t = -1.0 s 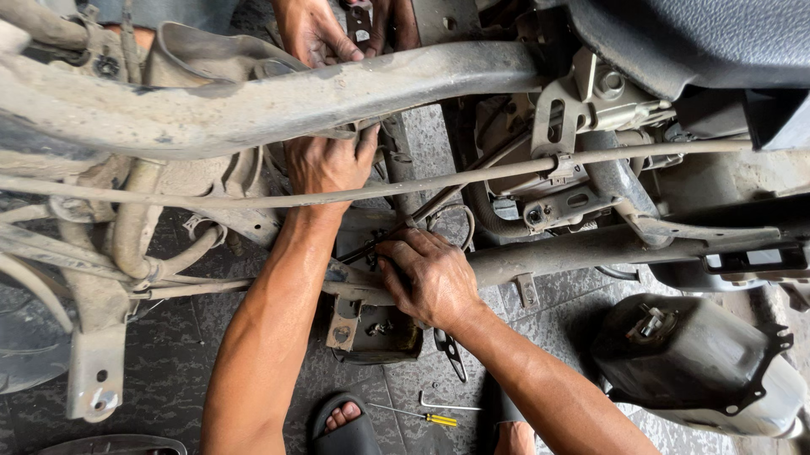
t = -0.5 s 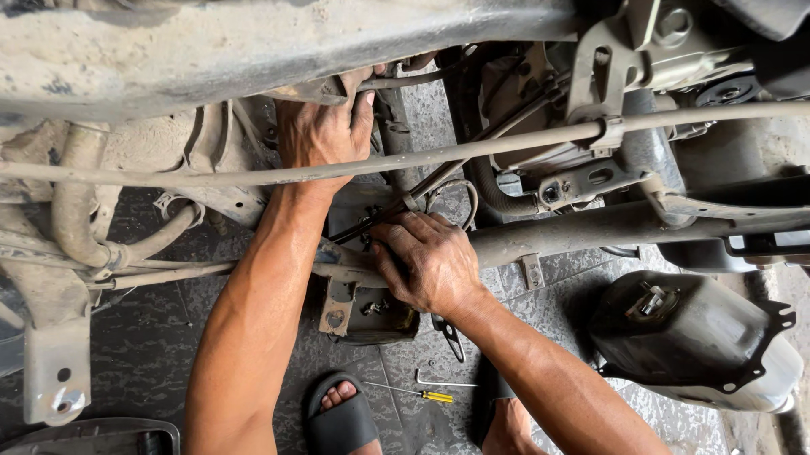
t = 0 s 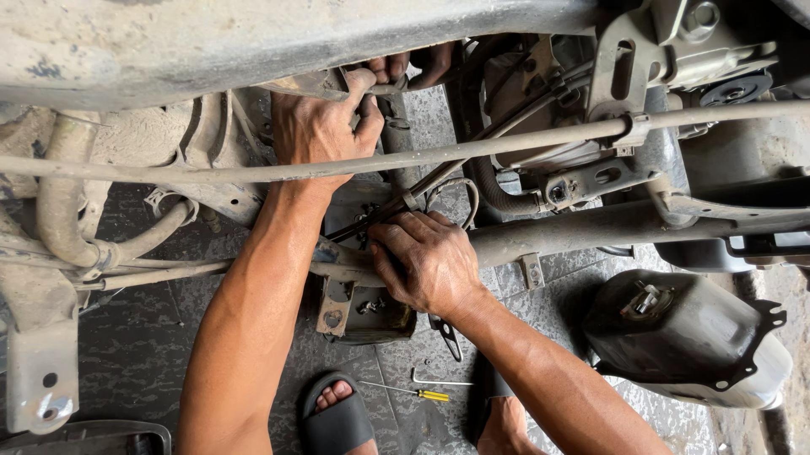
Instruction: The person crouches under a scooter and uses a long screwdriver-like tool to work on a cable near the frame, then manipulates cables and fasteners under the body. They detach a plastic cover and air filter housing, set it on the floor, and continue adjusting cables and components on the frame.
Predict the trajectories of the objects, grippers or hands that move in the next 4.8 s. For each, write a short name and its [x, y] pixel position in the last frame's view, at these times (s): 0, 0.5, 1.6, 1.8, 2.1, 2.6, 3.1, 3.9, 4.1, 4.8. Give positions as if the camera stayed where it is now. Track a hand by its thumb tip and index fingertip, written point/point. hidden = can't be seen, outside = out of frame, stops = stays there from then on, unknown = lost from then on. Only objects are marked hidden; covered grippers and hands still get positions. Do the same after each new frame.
thin grey cable: [383, 88] [387, 84] hidden hidden hidden hidden hidden hidden hidden [334, 110]
left hand: [371, 99]/[371, 80] [384, 104]/[370, 83] [538, 32]/[500, 29] [543, 32]/[504, 26] [483, 51]/[471, 40] [480, 74]/[480, 69] [442, 80]/[440, 69] [464, 75]/[456, 46] [456, 70]/[447, 38] [501, 43]/[485, 10]
right hand: [376, 249]/[377, 234] [375, 248]/[376, 233] [379, 261]/[395, 236] [376, 262]/[392, 238] [435, 260]/[441, 238] [473, 281]/[474, 248] [475, 276]/[484, 250] [477, 271]/[485, 248] [479, 272]/[486, 247] [481, 255]/[480, 237]

